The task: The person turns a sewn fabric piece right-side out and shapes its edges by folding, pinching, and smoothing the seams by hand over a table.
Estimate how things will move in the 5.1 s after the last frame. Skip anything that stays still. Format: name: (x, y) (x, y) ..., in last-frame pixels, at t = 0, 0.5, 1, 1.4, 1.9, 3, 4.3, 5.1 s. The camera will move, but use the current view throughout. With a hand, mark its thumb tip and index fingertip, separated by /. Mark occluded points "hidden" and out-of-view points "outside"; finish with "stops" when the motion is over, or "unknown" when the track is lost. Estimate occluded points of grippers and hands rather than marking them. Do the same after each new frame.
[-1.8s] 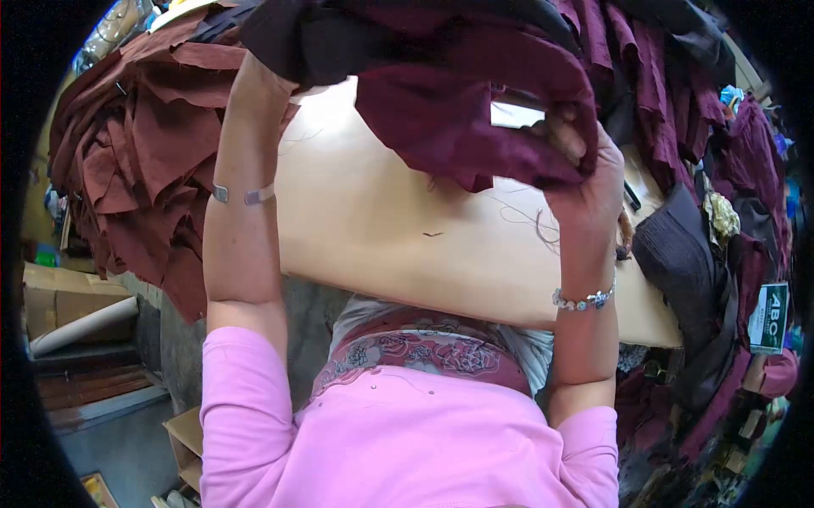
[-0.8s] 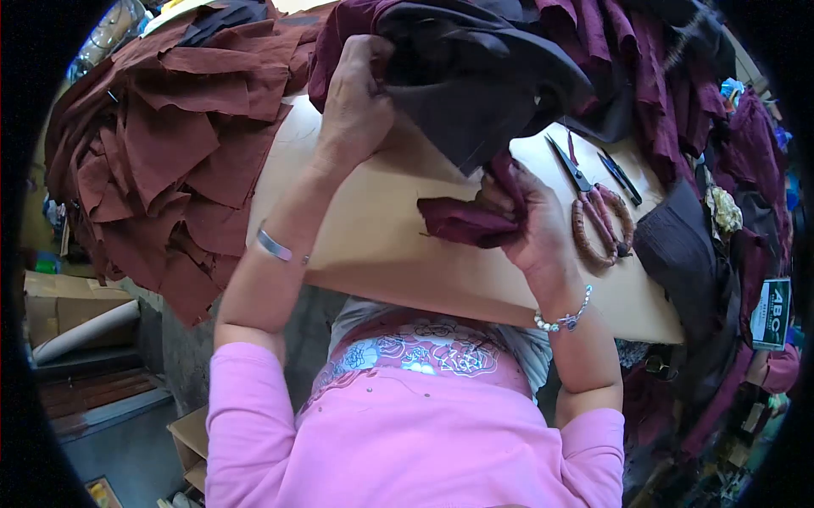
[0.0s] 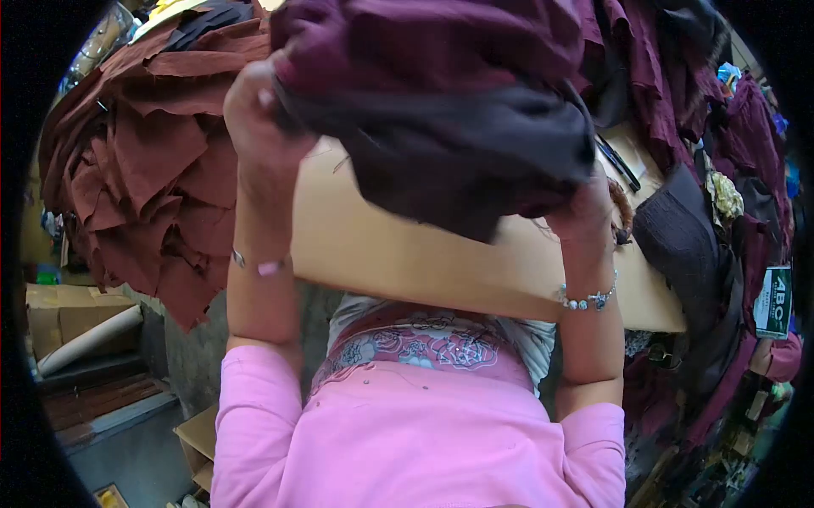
maroon and dark gray sewn fabric piece: (439, 108) (467, 97) (369, 119) (340, 151) (344, 172) (357, 121) (353, 120) (332, 159)
left hand: (292, 90)/(311, 74) (476, 87)/(458, 75) (343, 28)/(321, 22) (249, 40)/(268, 41) (385, 110)/(376, 94) (285, 36)/(308, 47) (256, 56)/(290, 13) (306, 117)/(312, 92)
right hand: (561, 130)/(536, 114) (453, 155)/(459, 158) (452, 203)/(442, 193) (468, 190)/(466, 183) (439, 200)/(437, 190) (479, 193)/(476, 186) (467, 195)/(459, 179) (456, 214)/(452, 201)

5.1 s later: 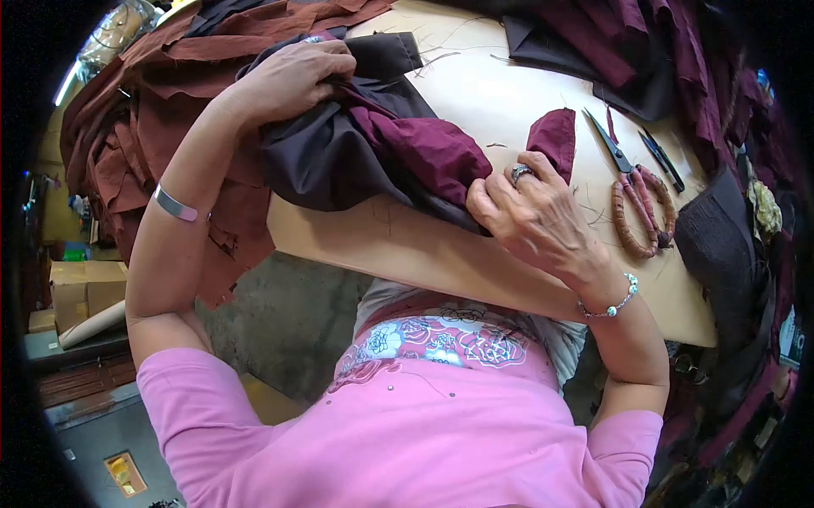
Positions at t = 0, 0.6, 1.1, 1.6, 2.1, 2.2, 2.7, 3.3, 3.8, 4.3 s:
maroon and dark gray sewn fabric piece: (362, 140) (332, 166) (331, 122) (376, 94) (414, 120) (401, 85) (365, 86) (364, 83) (368, 55) (467, 86)
left hand: (336, 96)/(341, 70) (353, 100)/(357, 69) outside (387, 214)/(384, 196) (407, 21)/(405, 16) outside (230, 4)/(254, 0) (221, 111)/(253, 88) (196, 65)/(248, 19) (286, 82)/(301, 85)
right hand: (494, 203)/(490, 189) (446, 222)/(430, 184) (455, 210)/(425, 166) (521, 146)/(511, 126) (521, 153)/(496, 111) (518, 153)/(498, 113) (502, 148)/(485, 112) (534, 136)/(526, 127) (528, 132)/(529, 122) (646, 104)/(623, 75)

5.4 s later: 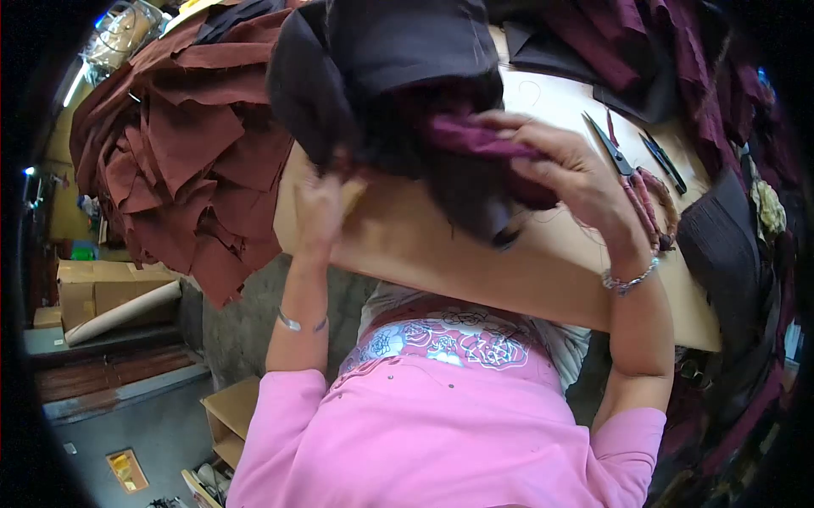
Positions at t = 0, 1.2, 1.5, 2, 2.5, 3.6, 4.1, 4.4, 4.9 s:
maroon and dark gray sewn fabric piece: (407, 95) (445, 112) (433, 101) (435, 84) (436, 107) (416, 103) (433, 83) (466, 98) (492, 111)
left hand: (333, 151)/(325, 124) (444, 8)/(444, 13) outside (433, 126)/(435, 116) (404, 31)/(407, 29) (298, 5)/outside (249, 14)/(260, 8) (349, 40)/(358, 5) (442, 68)/(458, 9)
right hand: (518, 160)/(496, 147) (521, 163)/(507, 148) (526, 146)/(510, 146) (495, 165)/(471, 132) (500, 172)/(480, 141) (502, 170)/(497, 162) (543, 134)/(542, 114) (561, 115)/(551, 100) (572, 111)/(549, 97)

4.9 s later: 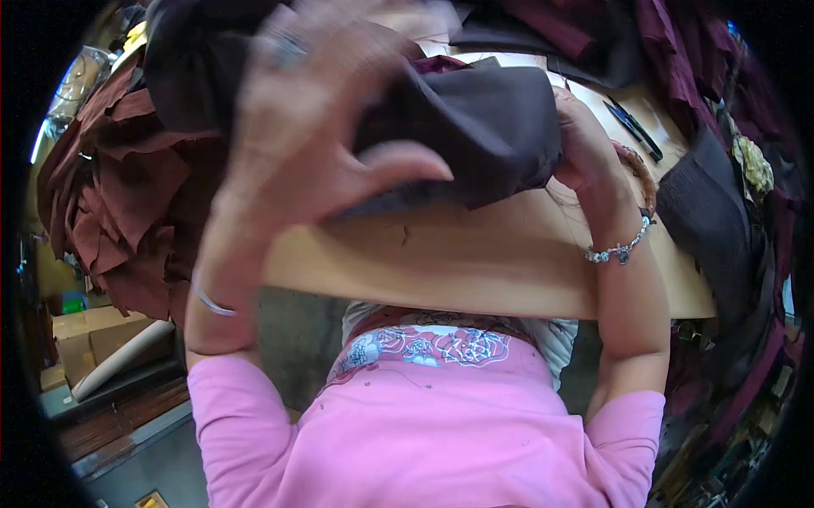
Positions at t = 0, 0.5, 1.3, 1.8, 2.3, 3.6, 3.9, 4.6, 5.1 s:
maroon and dark gray sewn fabric piece: (426, 108) (352, 115) (325, 104) (333, 115) (330, 117) (328, 124) (326, 127) (327, 124) (329, 134)
left hand: (355, 75)/(359, 5) (299, 106)/(332, 86) (446, 193)/(470, 106) (464, 190)/(492, 117) (436, 177)/(427, 174) (361, 194)/(357, 183) (358, 194)/(357, 183) (354, 191)/(350, 179) (359, 204)/(377, 180)
right hand: (519, 92)/(490, 80) (477, 119)/(460, 115) (461, 166)/(452, 152) (471, 168)/(461, 160) (507, 163)/(507, 149) (531, 126)/(496, 119) (515, 178)/(483, 155) (514, 102)/(476, 90) (455, 176)/(437, 158)

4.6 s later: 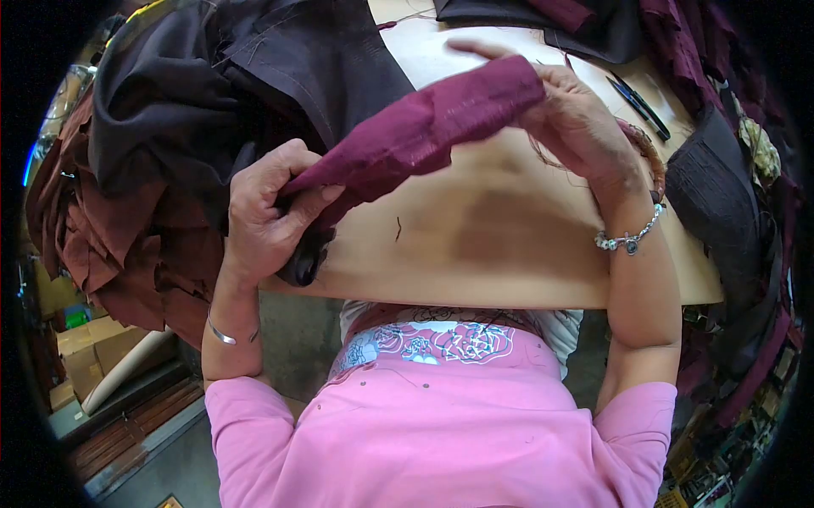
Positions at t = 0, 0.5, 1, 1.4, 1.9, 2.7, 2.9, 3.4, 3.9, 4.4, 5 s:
left hand: (336, 185)/(331, 172) (344, 199)/(361, 172) (341, 190)/(367, 175) (339, 197)/(369, 189) (365, 196)/(388, 183) (399, 162)/(397, 130) (405, 178)/(393, 158) (414, 188)/(407, 170) (408, 182)/(384, 175) (402, 185)/(384, 176) (403, 181)/(386, 169)
right hand: (515, 76)/(469, 64) (450, 162)/(428, 143) (460, 158)/(436, 136) (459, 159)/(430, 129) (450, 160)/(425, 130) (520, 71)/(483, 67) (559, 65)/(504, 57) (461, 144)/(459, 148) (443, 163)/(441, 154) (439, 180)/(434, 155) (435, 183)/(426, 148)

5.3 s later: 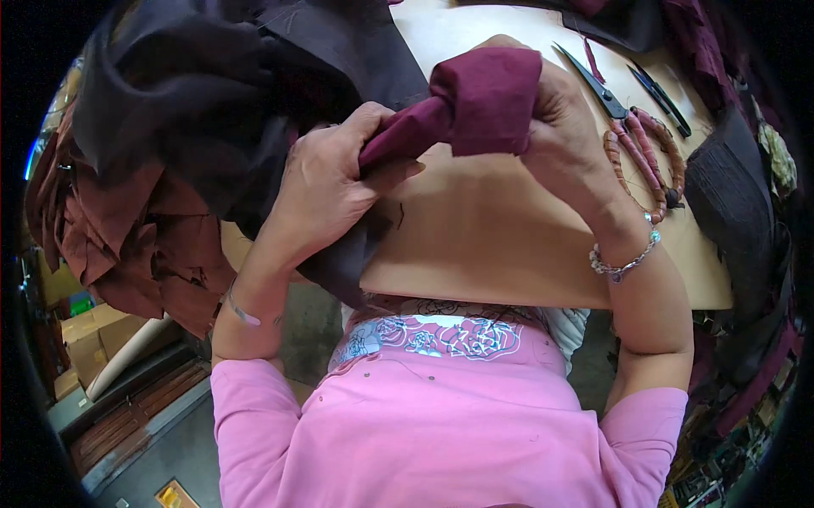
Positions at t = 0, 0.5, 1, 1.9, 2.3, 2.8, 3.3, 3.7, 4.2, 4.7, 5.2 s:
left hand: (411, 163)/(399, 132) (385, 168)/(376, 132) (409, 160)/(398, 146) (415, 169)/(393, 157) (407, 154)/(383, 146) (394, 162)/(397, 146) (391, 149)/(407, 131) (392, 141)/(401, 125) (408, 160)/(392, 144) (390, 139)/(386, 148) (387, 136)/(363, 147)
right hand: (464, 113)/(458, 86) (482, 99)/(460, 93) (478, 118)/(468, 111) (458, 130)/(443, 120) (465, 127)/(456, 109) (449, 138)/(441, 113) (449, 141)/(445, 107) (447, 144)/(446, 108) (466, 129)/(448, 92) (497, 112)/(470, 77) (514, 92)/(473, 71)

